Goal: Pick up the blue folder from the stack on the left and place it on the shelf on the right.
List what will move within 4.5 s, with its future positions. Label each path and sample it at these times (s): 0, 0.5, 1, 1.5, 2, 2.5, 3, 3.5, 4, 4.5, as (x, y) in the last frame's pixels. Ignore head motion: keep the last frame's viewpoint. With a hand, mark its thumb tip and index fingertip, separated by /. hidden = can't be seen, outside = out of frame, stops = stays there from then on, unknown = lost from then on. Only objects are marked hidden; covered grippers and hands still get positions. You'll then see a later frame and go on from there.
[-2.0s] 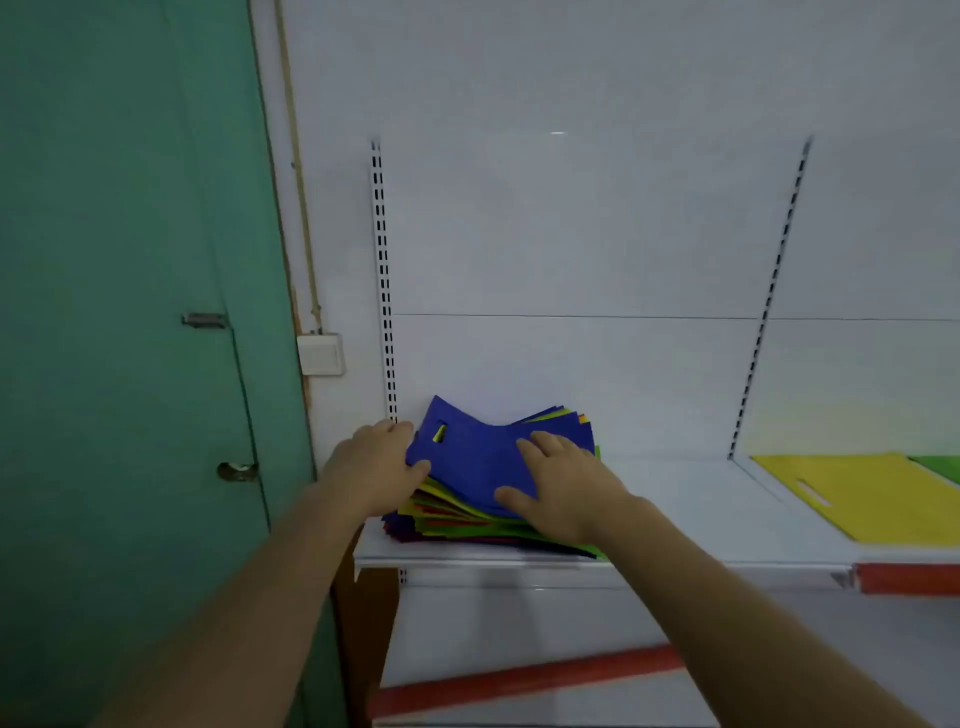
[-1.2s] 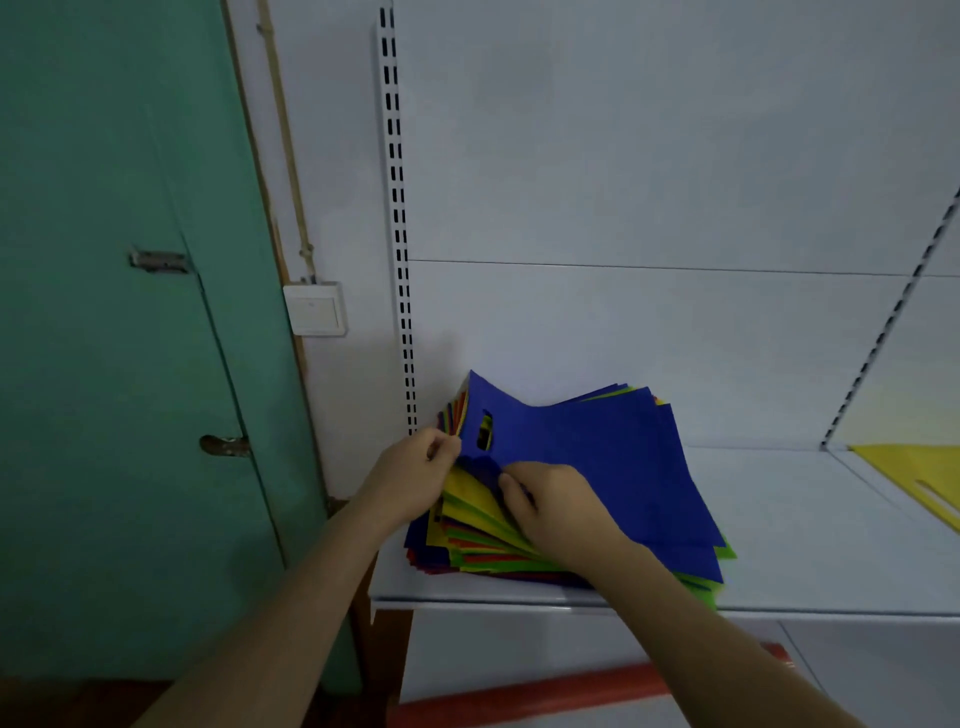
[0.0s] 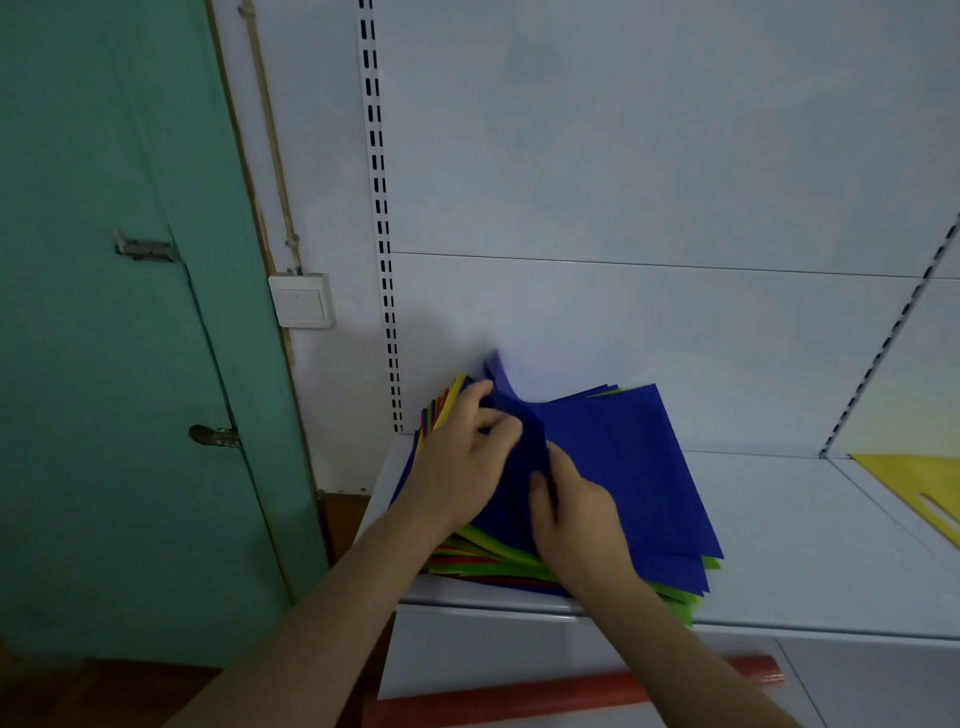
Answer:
blue bag-shaped folders: (597, 468) (598, 464) (573, 470) (593, 379) (604, 389) (612, 387) (766, 410) outside outside outside
left hand: (509, 421)/(501, 384) (461, 454)/(457, 429) (492, 414)/(487, 431) (473, 378)/(488, 368) (492, 407)/(502, 404) (507, 405)/(518, 414) (609, 384)/(618, 407) outside outside outside
right hand: (529, 479)/(534, 442) (574, 464)/(569, 439) (498, 537)/(480, 475) (698, 407)/(719, 399) (700, 447)/(702, 429) (720, 447)/(713, 454) (950, 503)/outside outside outside unknown

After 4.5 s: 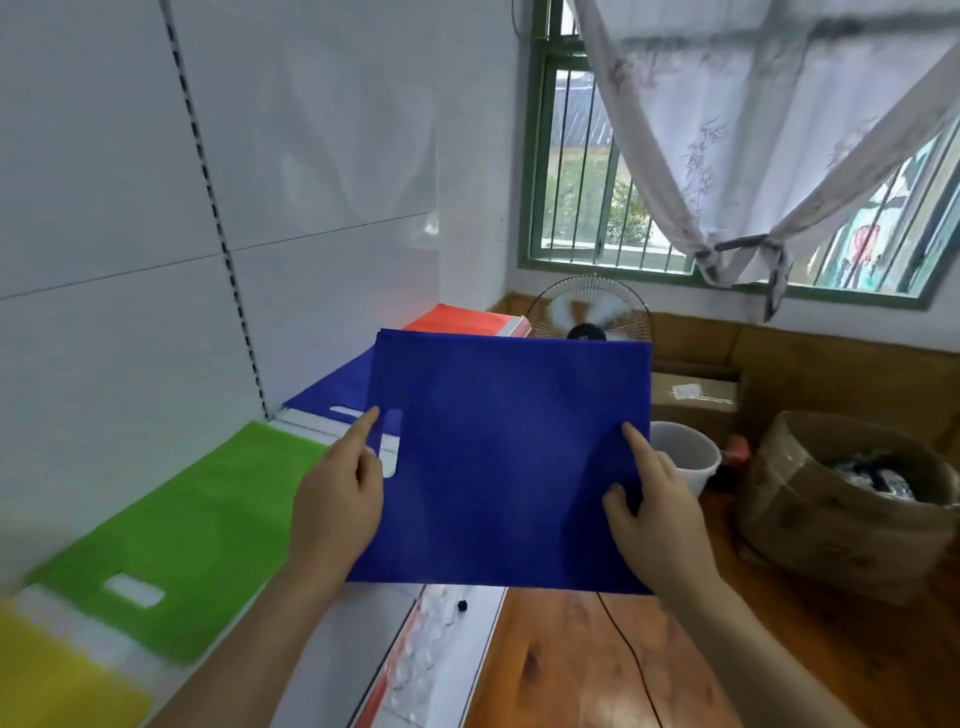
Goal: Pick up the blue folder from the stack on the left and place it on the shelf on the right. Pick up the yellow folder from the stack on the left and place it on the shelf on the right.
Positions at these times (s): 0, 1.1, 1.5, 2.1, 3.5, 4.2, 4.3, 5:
blue bag-shaped folders: (510, 462) (418, 365) (387, 388) (383, 397) hidden hidden hidden hidden
left hand: (364, 455)/(373, 412) (353, 388)/(343, 376) (332, 419)/(317, 413) (334, 439)/(321, 439) outside unknown
right hand: (614, 488)/(633, 429) (472, 341)/(461, 324) (429, 357)/(414, 345) (416, 373)/(409, 368) outside unknown

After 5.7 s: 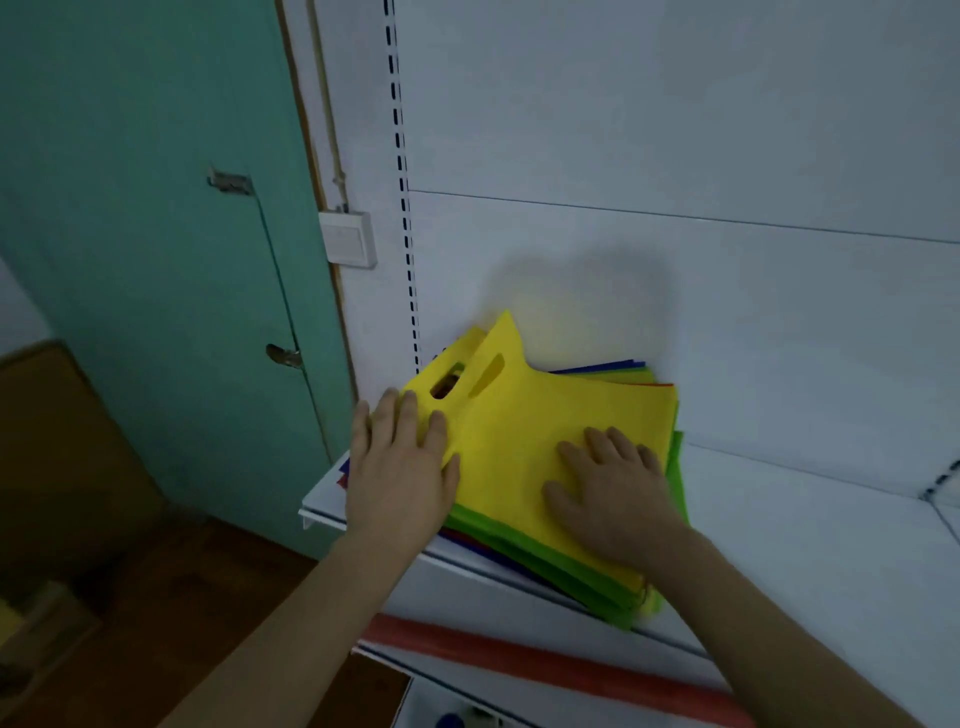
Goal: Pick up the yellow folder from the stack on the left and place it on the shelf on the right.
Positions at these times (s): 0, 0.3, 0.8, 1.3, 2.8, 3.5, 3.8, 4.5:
yellow bag-shaped folders: (533, 443) (555, 444) (568, 450) (577, 452) (641, 385) (909, 509) outside outside
left hand: (454, 463)/(432, 424) (453, 465)/(463, 423) (465, 461)/(456, 423) (474, 470)/(476, 418) (484, 379)/(501, 379) (710, 459)/(709, 439) outside outside
right hand: (550, 483)/(563, 445) (557, 492)/(585, 474) (611, 495)/(650, 491) (622, 494)/(661, 474) (780, 475)/(801, 442) outside outside outside

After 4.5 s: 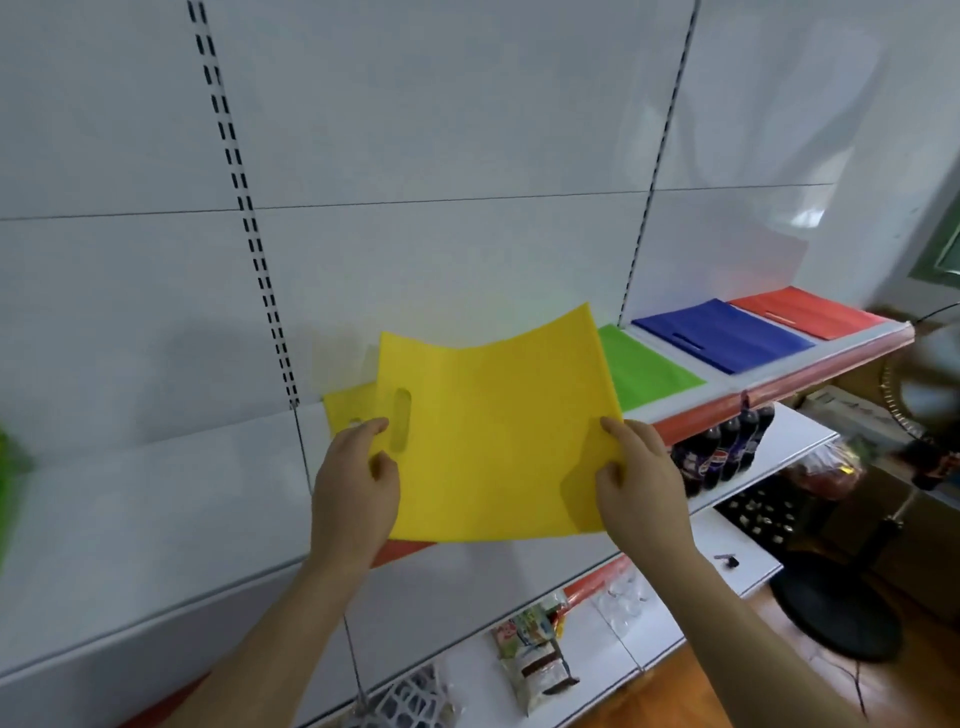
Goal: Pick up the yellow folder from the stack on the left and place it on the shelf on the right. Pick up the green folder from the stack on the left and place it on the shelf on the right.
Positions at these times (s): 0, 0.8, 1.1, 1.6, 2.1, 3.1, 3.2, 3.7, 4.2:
yellow bag-shaped folders: (495, 438) (396, 455) (396, 459) (393, 458) (418, 407) stops
left hand: (380, 457)/(385, 424) (355, 475)/(336, 464) (371, 466)/(345, 475) (371, 456)/(335, 458) (240, 528)/(178, 520) outside outside outside outside
right hand: (615, 470)/(608, 425) (516, 440)/(521, 418) (510, 432)/(523, 433) (502, 421)/(507, 398) (372, 484)/(379, 441) outside outside outside outside

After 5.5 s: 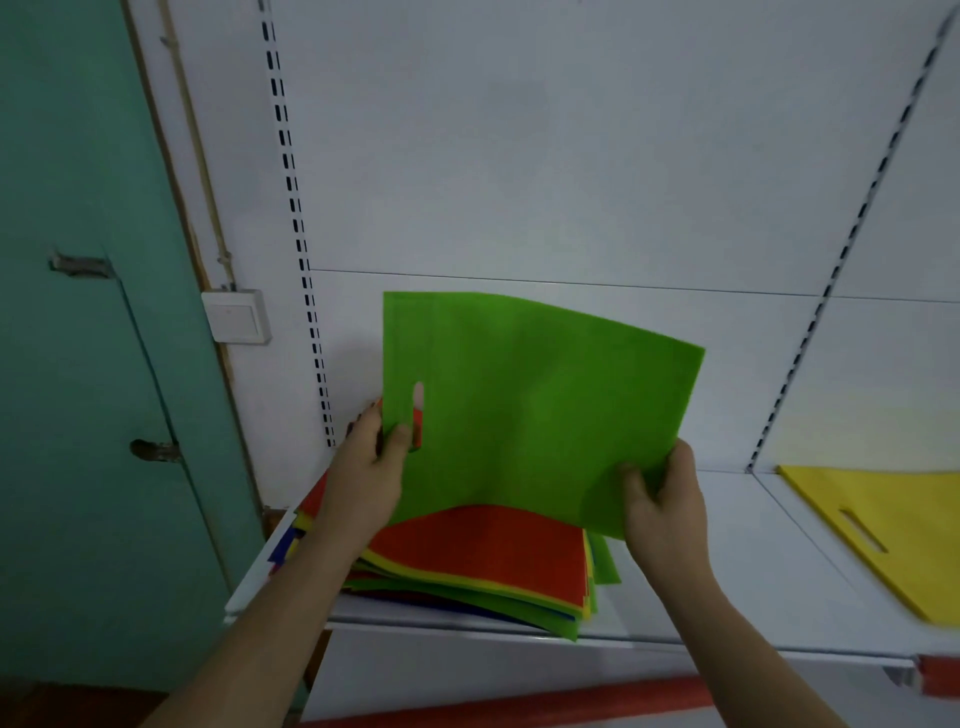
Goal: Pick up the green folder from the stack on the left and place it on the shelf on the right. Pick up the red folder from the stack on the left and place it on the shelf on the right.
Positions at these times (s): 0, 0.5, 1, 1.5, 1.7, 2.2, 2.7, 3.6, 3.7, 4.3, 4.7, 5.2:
green bag-shaped folders: (533, 413) (557, 417) (817, 525) outside outside outside outside outside outside outside outside outside
left hand: (406, 428)/(417, 412) (422, 427)/(437, 436) (642, 471)/(645, 455) outside outside outside outside outside outside outside outside outside
right hand: (633, 473)/(645, 452) (704, 497)/(733, 432) outside outside outside outside outside outside outside outside outside outside/(898, 639)

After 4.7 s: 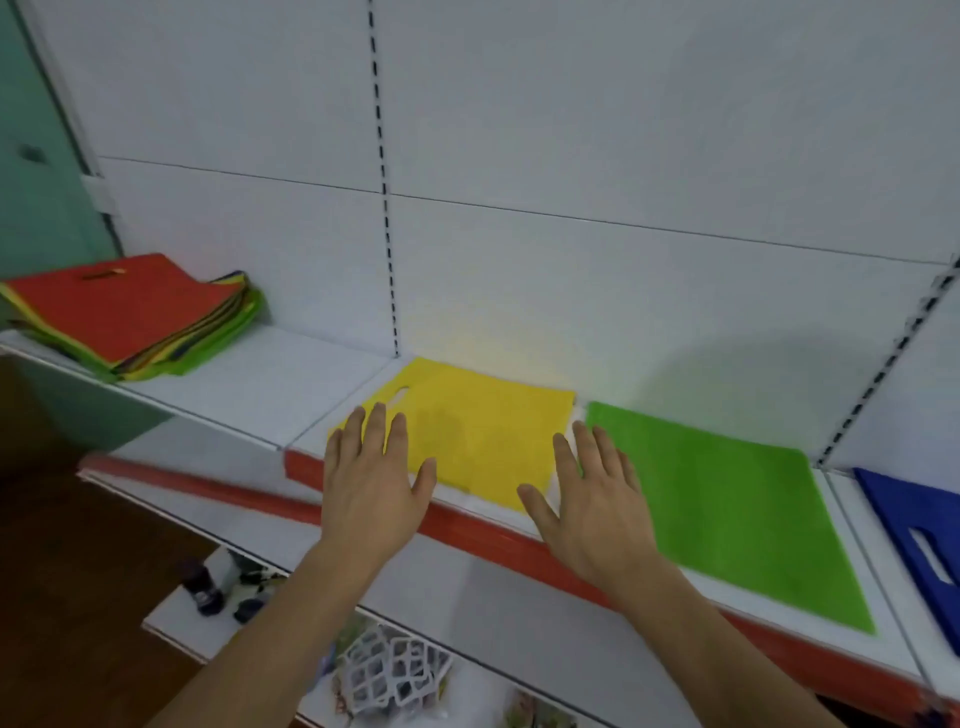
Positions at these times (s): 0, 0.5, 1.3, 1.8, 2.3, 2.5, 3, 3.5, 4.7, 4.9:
red bag-shaped folders: (127, 305) (127, 305) (127, 305) (143, 311) (154, 309) (157, 309) (151, 275) (164, 289) (152, 270) (178, 307)
left hand: (429, 463)/(395, 427) (102, 457)/(78, 424) (58, 328)/(44, 312) (84, 314)/(76, 293) (87, 320)/(102, 295) (89, 306)/(105, 288) (71, 276)/(69, 240) (89, 270)/(84, 262) (100, 257)/(114, 260) (131, 280)/(138, 259)
right hand: (524, 486)/(562, 448) (193, 464)/(256, 425) (127, 338)/(181, 325) (138, 333)/(190, 336) (142, 333)/(197, 336) (179, 336)/(219, 340) (206, 308)/(206, 305) (206, 335)/(209, 341) (179, 321)/(168, 300) (202, 372)/(202, 346)

